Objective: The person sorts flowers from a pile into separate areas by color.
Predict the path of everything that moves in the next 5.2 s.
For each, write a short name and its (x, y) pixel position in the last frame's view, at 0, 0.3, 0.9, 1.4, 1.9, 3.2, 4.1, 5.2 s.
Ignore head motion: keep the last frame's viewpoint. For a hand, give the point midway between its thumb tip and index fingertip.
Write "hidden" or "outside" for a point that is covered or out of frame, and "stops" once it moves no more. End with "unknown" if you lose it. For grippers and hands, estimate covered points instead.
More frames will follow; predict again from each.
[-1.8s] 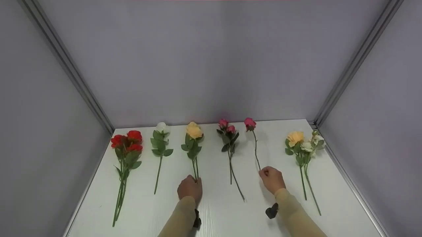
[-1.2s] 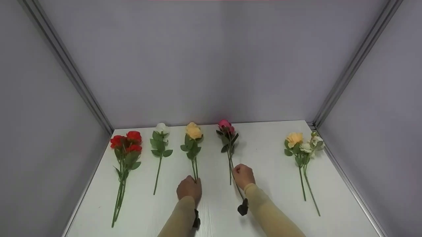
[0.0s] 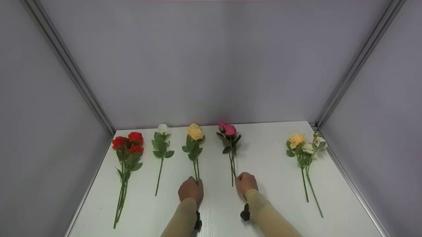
white multi-bloom flower sprig: (308, 167) (308, 167) (308, 167) (308, 167) (308, 168) (293, 149) (211, 143) (169, 151)
left hand: (198, 183) (198, 183) (198, 183) (198, 183) (198, 183) (193, 174) (219, 165) (170, 167)
right hand: (236, 180) (242, 177) (299, 181) (314, 194) (313, 197) (296, 172) (221, 176) (169, 197)

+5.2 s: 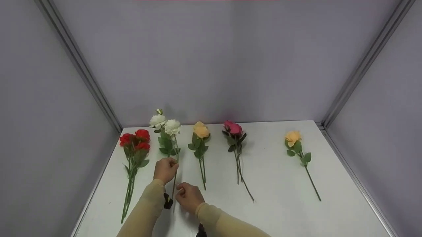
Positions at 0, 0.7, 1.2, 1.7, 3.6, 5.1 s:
white multi-bloom flower sprig: (176, 147) (168, 161) (171, 163) stops
left hand: (177, 164) (166, 173) (168, 174) (170, 174) (197, 168) (238, 176)
right hand: (175, 193) (166, 202) (168, 201) (167, 203) (283, 164) (307, 178)

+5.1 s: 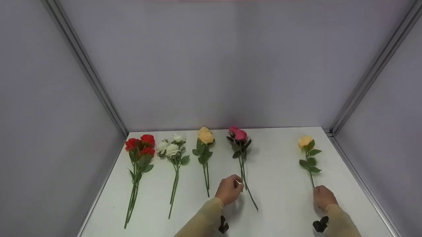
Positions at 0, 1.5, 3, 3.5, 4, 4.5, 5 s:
yellow rose with leafy stem: (309, 167) (223, 154) (205, 163) (204, 167) (203, 168) (209, 157) (209, 162)
left hand: (242, 184) (228, 171) (204, 175) (204, 178) (204, 178) (207, 172) (207, 176)
right hand: (313, 188) (229, 188) (207, 185) (207, 185) (209, 183) (208, 188) (207, 190)

